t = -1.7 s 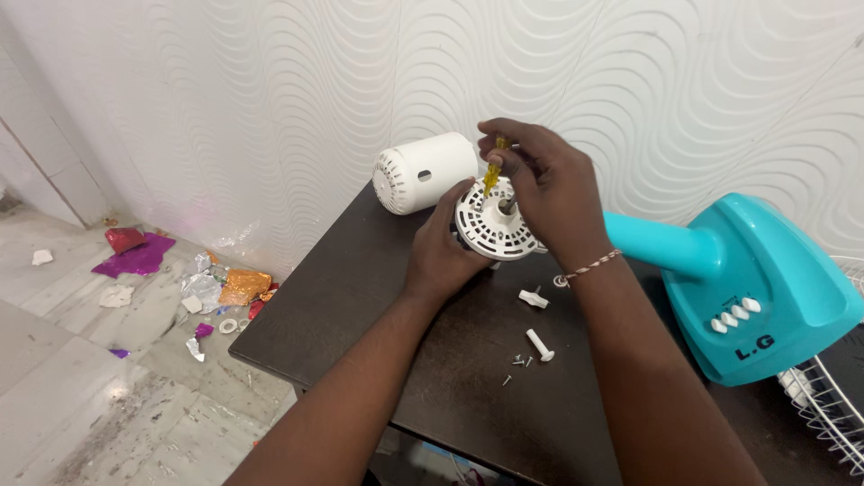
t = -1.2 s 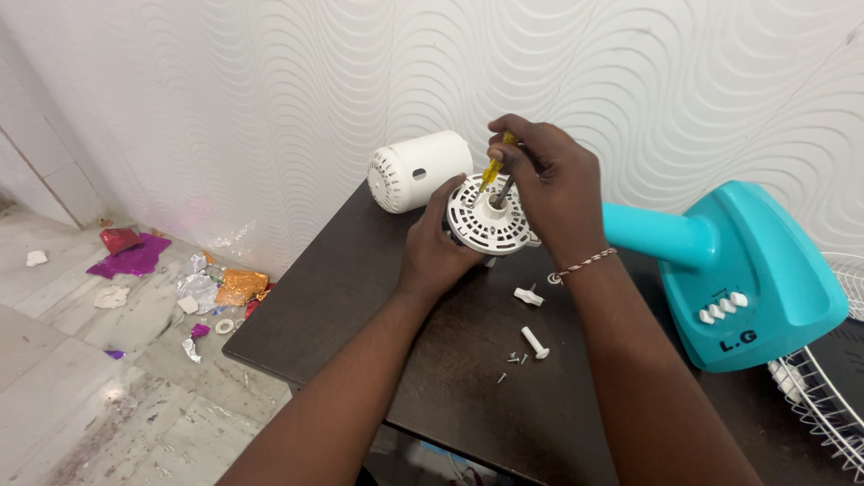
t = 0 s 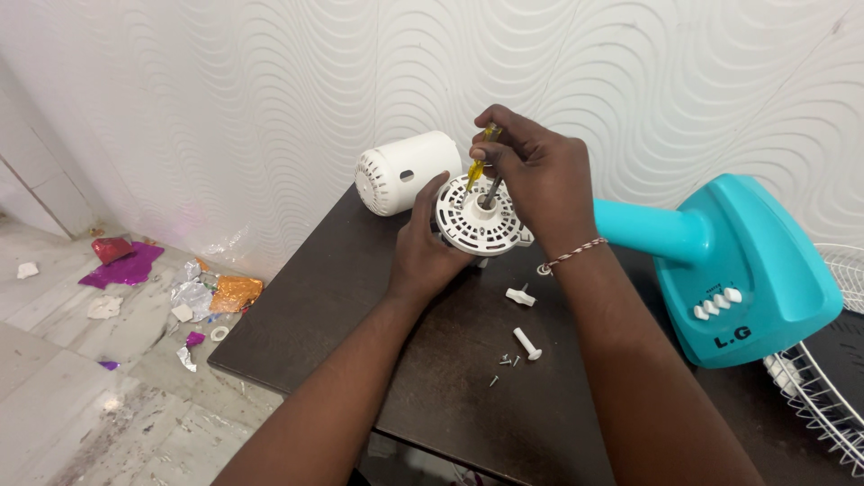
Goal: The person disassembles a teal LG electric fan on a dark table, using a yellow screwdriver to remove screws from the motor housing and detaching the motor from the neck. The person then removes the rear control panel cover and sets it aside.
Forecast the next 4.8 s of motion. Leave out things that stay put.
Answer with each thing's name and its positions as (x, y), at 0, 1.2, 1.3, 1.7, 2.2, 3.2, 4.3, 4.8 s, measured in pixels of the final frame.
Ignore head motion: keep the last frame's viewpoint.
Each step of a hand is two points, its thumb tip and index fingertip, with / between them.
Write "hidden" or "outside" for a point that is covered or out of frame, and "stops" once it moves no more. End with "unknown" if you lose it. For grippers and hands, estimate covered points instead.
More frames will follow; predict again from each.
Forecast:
yellow screwdriver: (477, 165) (485, 146) (483, 145) (485, 144) (627, 189) (565, 299) (578, 303) (578, 303)
white wing knob bolt: (521, 297) (521, 297) (521, 297) (521, 297) (521, 297) (521, 297) (597, 175) (578, 184)
right hand: (481, 149)/(479, 125) (486, 134)/(483, 113) (483, 133)/(482, 113) (483, 132)/(488, 111) (647, 181)/(669, 179) (571, 301)/(571, 285) (606, 177)/(593, 165) (570, 201)/(568, 173)

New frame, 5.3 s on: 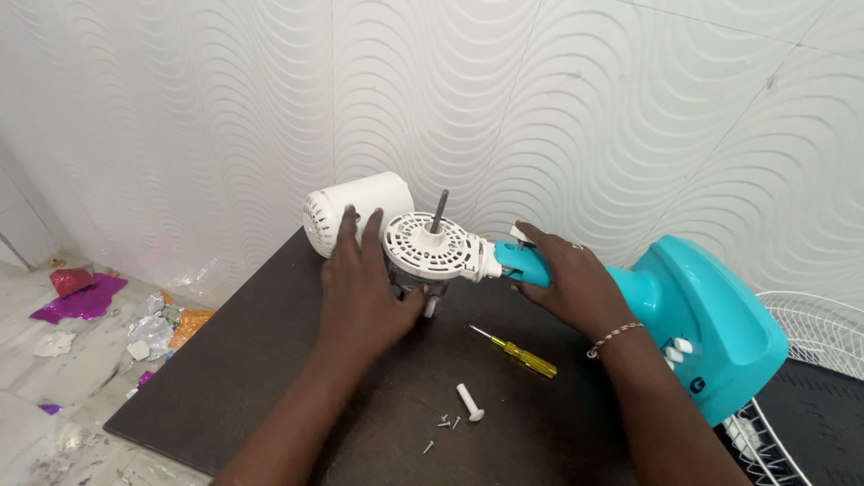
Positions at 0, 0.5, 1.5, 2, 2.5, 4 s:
left hand: (422, 289)/(373, 209) (543, 304)/(537, 293) (509, 267)/(502, 252) (498, 254)/(501, 255) stops
right hand: (518, 290)/(516, 221) (526, 282)/(516, 222) (521, 246)/(511, 220) (529, 254)/(508, 225) (537, 252)/(512, 223) (562, 249)/(544, 238)

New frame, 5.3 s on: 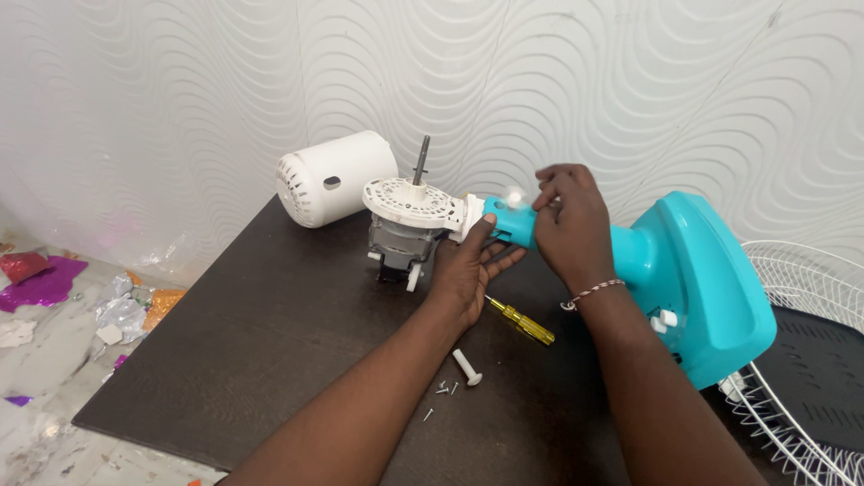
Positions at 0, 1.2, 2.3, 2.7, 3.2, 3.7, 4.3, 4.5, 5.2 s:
right hand: (552, 210)/(535, 198) (520, 213)/(506, 184) (557, 221)/(540, 170) (554, 219)/(529, 163) (541, 227)/(501, 173) (566, 223)/(543, 172) (563, 229)/(546, 163) (563, 220)/(549, 166) (556, 224)/(540, 169)

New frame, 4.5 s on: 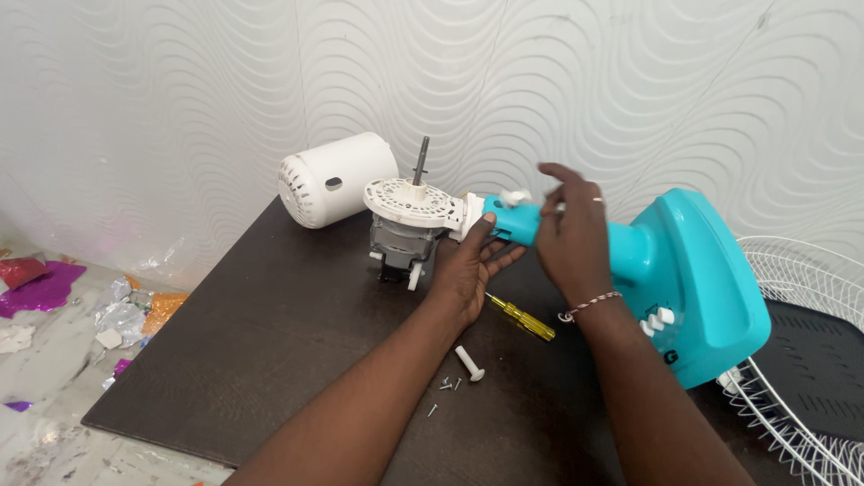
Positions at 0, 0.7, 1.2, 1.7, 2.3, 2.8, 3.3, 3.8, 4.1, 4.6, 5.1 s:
teal fan base and neck: (667, 275) (666, 275) (667, 276) (667, 277) (666, 277) (667, 279) (669, 282) (672, 287) (676, 288) (674, 296) (674, 298)
right hand: (559, 218)/(544, 166) (553, 222)/(536, 169) (559, 226)/(549, 176) (553, 228)/(545, 167) (553, 230)/(546, 177) (559, 227)/(545, 191) (552, 234)/(553, 181) (507, 243)/(538, 183) (508, 242)/(531, 184) (512, 249)/(553, 196) (509, 247)/(528, 205)

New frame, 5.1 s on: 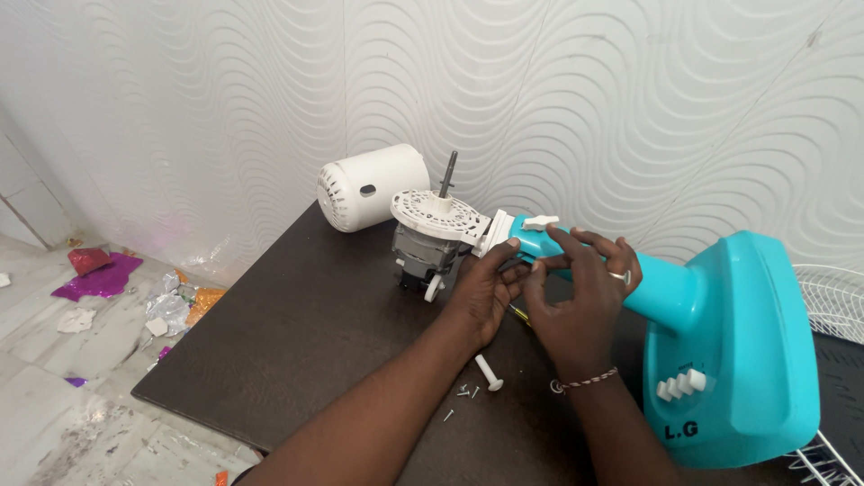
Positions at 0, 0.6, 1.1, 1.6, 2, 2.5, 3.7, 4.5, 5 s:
white wing knob bolt: (540, 221) (540, 222) (532, 238) stops
fan motor with white vented plate: (433, 232) (433, 232) (433, 232) (433, 232) (433, 232) (433, 232) (448, 238) (418, 227) (414, 235)
teal fan base and neck: (710, 327) (708, 327) (704, 328) (713, 334) (711, 331) (711, 330) (721, 317) stops
left hand: (514, 244)/(522, 238) (513, 241)/(522, 235) (511, 240)/(520, 236) (512, 244)/(520, 244) (505, 241)/(518, 242) (475, 291)/(470, 279) (464, 269)/(434, 240) (446, 262)/(354, 196) (449, 271)/(377, 204)
right hand: (534, 262)/(556, 220) (545, 262)/(575, 219) (551, 261)/(557, 256) (592, 257)/(553, 261) (586, 253)/(566, 252) (588, 252)/(570, 250) (589, 254)/(577, 249) (589, 249)/(568, 237) (578, 254)/(559, 241)

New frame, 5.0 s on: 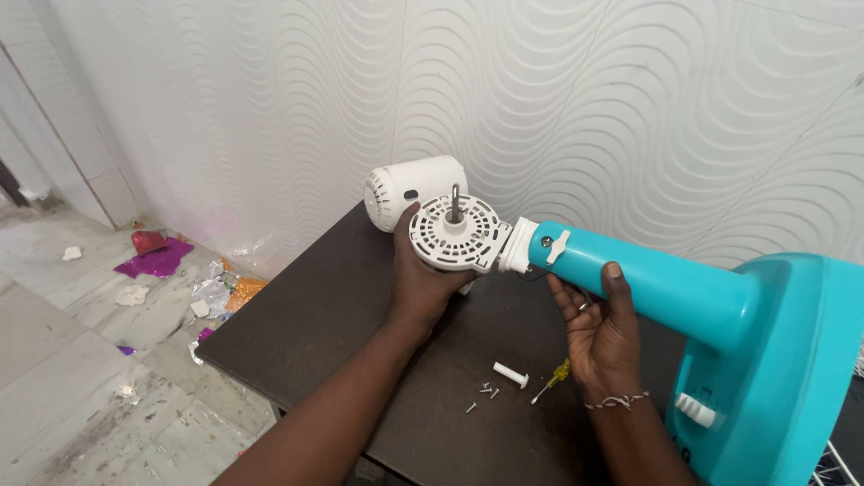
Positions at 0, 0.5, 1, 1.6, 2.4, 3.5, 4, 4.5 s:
fan motor with white vented plate: (454, 236) (442, 268) (447, 306) (451, 299) (460, 307) (453, 302) (450, 292) (451, 291)
teal fan base and neck: (753, 335) (753, 336) (773, 372) (779, 395) (778, 386) (762, 394) (763, 404) (757, 394)
left hand: (484, 273)/(421, 206) (460, 317)/(410, 252) (441, 331)/(412, 290) (395, 289)/(406, 255) (499, 345)/(521, 289) (500, 342)/(518, 267) (502, 344)/(526, 287) (504, 340)/(518, 294)
right hand: (611, 267)/(593, 255) (607, 280)/(587, 267) (618, 327)/(599, 301) (619, 354)/(622, 303) (597, 351)/(604, 307) (605, 306)/(607, 317) (604, 302)/(594, 316) (606, 318)/(583, 340)

